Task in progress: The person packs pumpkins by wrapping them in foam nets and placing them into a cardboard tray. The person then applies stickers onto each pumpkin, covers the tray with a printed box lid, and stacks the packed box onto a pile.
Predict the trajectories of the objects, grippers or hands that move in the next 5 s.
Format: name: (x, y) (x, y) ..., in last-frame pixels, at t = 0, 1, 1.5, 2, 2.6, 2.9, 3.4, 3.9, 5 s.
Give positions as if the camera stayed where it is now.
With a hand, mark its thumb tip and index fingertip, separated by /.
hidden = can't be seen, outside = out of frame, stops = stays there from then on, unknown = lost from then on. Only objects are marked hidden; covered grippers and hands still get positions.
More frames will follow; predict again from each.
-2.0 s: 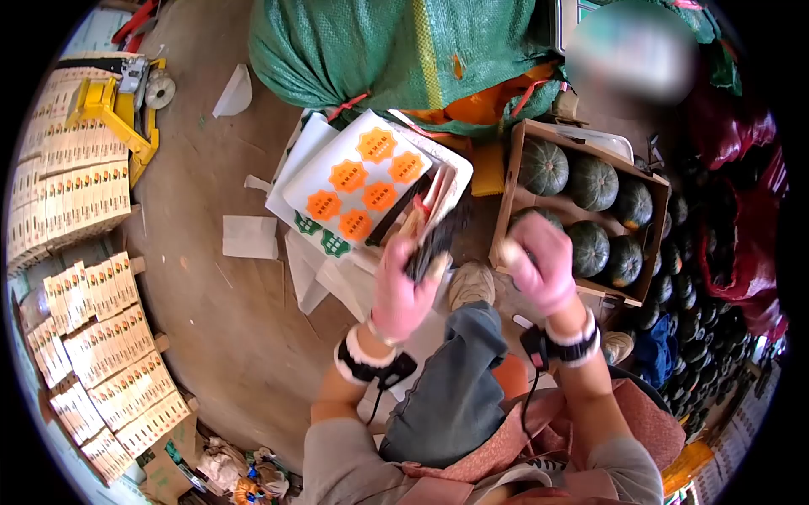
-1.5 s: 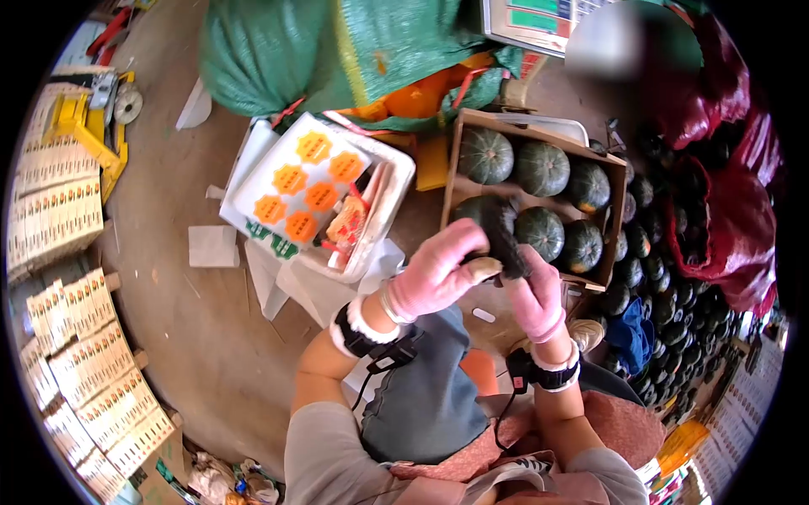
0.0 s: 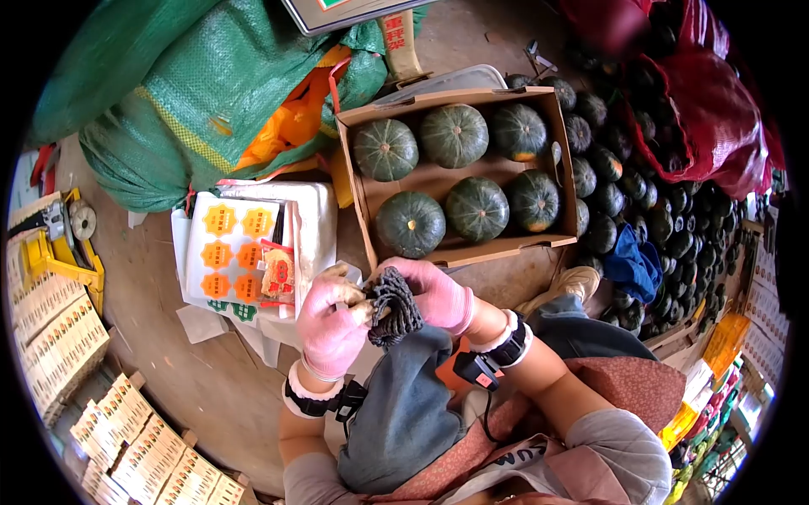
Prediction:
black foam net sleeve: (392, 307) (397, 339) (473, 289) (487, 217) (463, 141) (462, 142) (457, 135) (491, 217) (475, 210)
dark green pumpkin: (477, 210) (477, 210) (477, 210) (482, 201) (463, 144) (462, 145) (457, 133) (491, 209) (474, 208)
left hand: (374, 308)/(367, 312) (374, 378)/(395, 345) (450, 271)/(451, 276) (482, 181)/(476, 174) (421, 108)/(416, 104) (409, 104)/(403, 92) (462, 159)/(429, 98) (476, 257)/(468, 165) (398, 266)/(393, 251)
right hand: (381, 313)/(369, 284) (419, 309)/(411, 306) (540, 250)/(512, 251) (505, 204)/(493, 198) (495, 107)/(494, 103) (508, 105)/(519, 111) (501, 139)/(491, 104) (529, 207)/(533, 183) (397, 472)/(369, 485)

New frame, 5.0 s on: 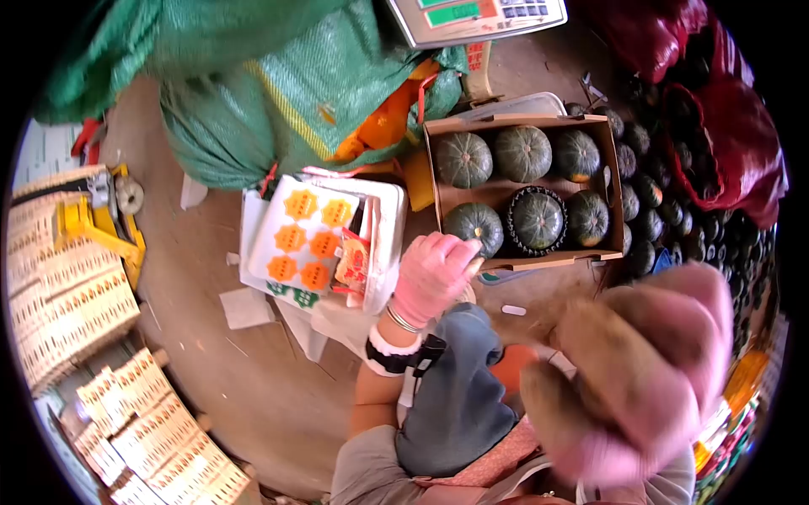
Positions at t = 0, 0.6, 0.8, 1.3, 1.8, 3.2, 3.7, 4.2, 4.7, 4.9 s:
black foam net sleeve: hidden hidden outside (487, 216) (508, 222) (496, 286) (528, 163) (537, 218) stops
dark green pumpkin: (522, 153) (522, 153) (522, 153) (522, 153) (522, 153) (522, 153) (528, 163) (536, 218) stops
left hand: (475, 262)/(473, 247) outside outside (522, 296)/(493, 282) (478, 257)/(484, 237) (465, 223)/(474, 225) (516, 142)/(507, 131) (515, 195)/(510, 184) (493, 178)/(490, 165) (530, 215)/(526, 181)
right hand: (530, 391)/(542, 371) (608, 334)/(629, 319) (616, 301)/(649, 267) (518, 263)/(523, 234) (517, 252)/(525, 218) (516, 295)/(489, 298) (539, 149)/(537, 144) (566, 201)/(566, 190) (569, 182)/(577, 178) (572, 213)/(562, 192)

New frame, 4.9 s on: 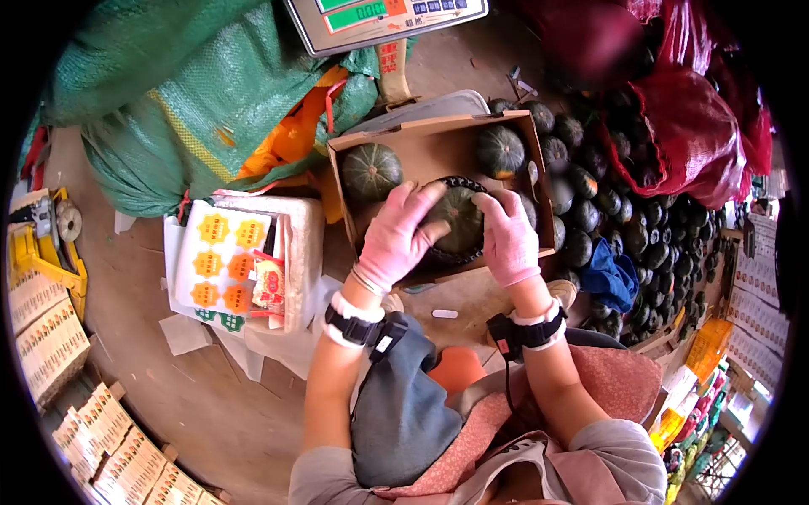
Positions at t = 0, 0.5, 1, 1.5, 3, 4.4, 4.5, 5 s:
black foam net sleeve: (454, 220) (453, 219) (446, 158) (443, 164) hidden (452, 158) stops
dark green pumpkin: (455, 220) (452, 216) (448, 162) (443, 164) hidden (452, 158) stops
black foam net sleeve: hidden hidden hidden hidden (417, 213) (393, 193) (391, 191) (441, 180)
dark green pumpkin: (370, 172) (370, 172) (370, 172) (370, 172) (370, 172) (385, 182) (386, 183) (441, 177)
left hand: (443, 223)/(437, 187) (447, 259)/(428, 186) (413, 181)/(417, 123) (400, 176)/(406, 142) (420, 256)/(414, 227) (379, 146)/(368, 147) (384, 148)/(376, 147) (418, 159)/(409, 147)
right hand: (491, 216)/(479, 195) (496, 212)/(482, 183) (483, 177)/(483, 147) (466, 191)/(479, 162) (466, 242)/(460, 190) (394, 181)/(409, 171) (380, 191)/(399, 172) (467, 157)/(468, 140)

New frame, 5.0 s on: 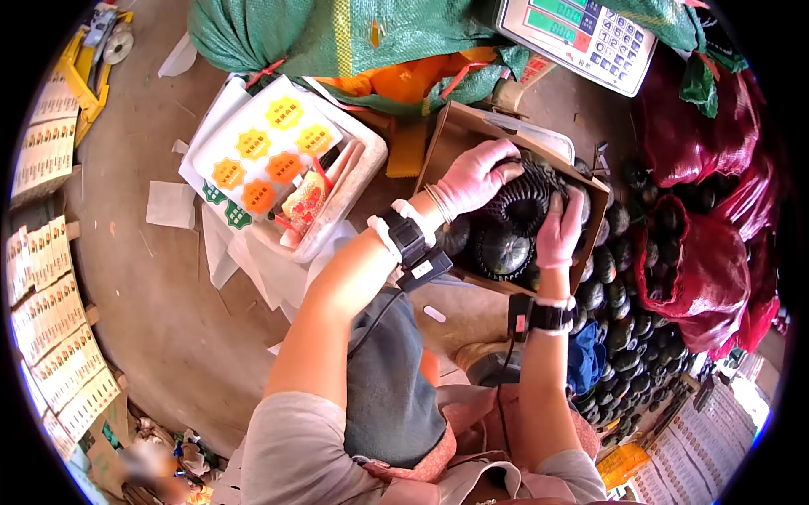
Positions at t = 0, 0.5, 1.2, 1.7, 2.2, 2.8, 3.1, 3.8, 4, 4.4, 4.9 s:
black foam net sleeve: (525, 198) (529, 188) (532, 189) (533, 191) (477, 163) (474, 166) (476, 165) (465, 160) stops
dark green pumpkin: (525, 196) (534, 185) (534, 188) (533, 191) (477, 163) (474, 166) (476, 165) (465, 159) stops
left hand: (518, 169)/(516, 154) (514, 142)/(512, 148) (513, 216)/(534, 153) (490, 215)/(538, 144) (457, 141)/(494, 124) (455, 141)/(490, 123) (459, 150)/(483, 140) (452, 255)/(463, 198) (464, 260)/(478, 196) (515, 220)/(525, 192) (503, 254)/(507, 235)
right hand: (555, 193)/(562, 180) (566, 173)/(564, 164) (553, 220)/(565, 178) (549, 223)/(571, 181) (467, 208)/(472, 197) unknown

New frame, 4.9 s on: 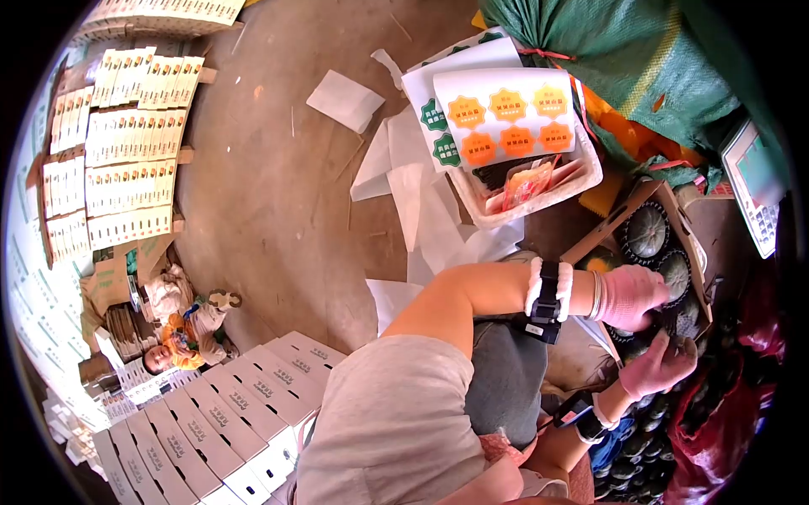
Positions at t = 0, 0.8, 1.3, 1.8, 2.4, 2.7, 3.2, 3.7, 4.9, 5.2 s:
black foam net sleeve: (673, 323) (664, 348) (665, 346) (663, 341) (653, 341) (633, 351) (640, 342) (651, 340) (645, 347) (637, 346)
dark green pumpkin: hidden (604, 289) (633, 277) (683, 252) (684, 245) (684, 245) (675, 242) (692, 263) stops
left hand: (646, 320)/(655, 308) (607, 293)/(622, 280) (629, 285)/(642, 252) (688, 264)/(691, 226) (653, 344)/(667, 330) (619, 347)/(633, 335) (655, 267)/(688, 248) (679, 302)/(687, 296) (639, 342)/(652, 331) (644, 298)/(642, 300)
right hand: (667, 329)/(684, 333) (658, 374)/(675, 347) (658, 367)/(675, 348) (659, 362)/(675, 338) (643, 355)/(649, 340) (645, 364)/(647, 346) (650, 362)/(653, 341) (656, 357)/(661, 344) (650, 347)/(655, 329) (665, 367)/(645, 330)

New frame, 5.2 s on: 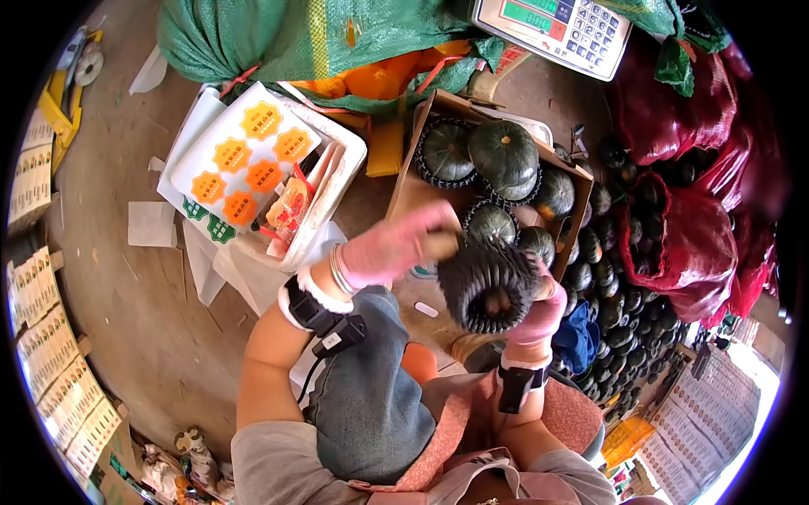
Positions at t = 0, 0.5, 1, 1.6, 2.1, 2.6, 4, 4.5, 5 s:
black foam net sleeve: (488, 287) (508, 162) (503, 228) (498, 239) (501, 234) (504, 239) (416, 205) (430, 211) (430, 206)
dark green pumpkin: (503, 153) (507, 159) (501, 235) (498, 241) (503, 234) (506, 238) (420, 203) (431, 211) (430, 206)
left hand: (455, 239)/(460, 239) (487, 126)/(478, 123) (488, 198)/(488, 190) (497, 200)/(477, 194) (498, 198)/(494, 195) (498, 201)/(495, 203) (387, 236)/(384, 195) (392, 233)/(385, 185) (449, 240)/(477, 183)
right hand: (542, 283)/(488, 263) (542, 160)/(545, 155) (540, 221)/(538, 213) (543, 239)/(541, 220) (539, 245)/(532, 214) (538, 243)/(537, 217) (399, 225)/(427, 168) (440, 233)/(472, 184) (463, 249)/(485, 200)

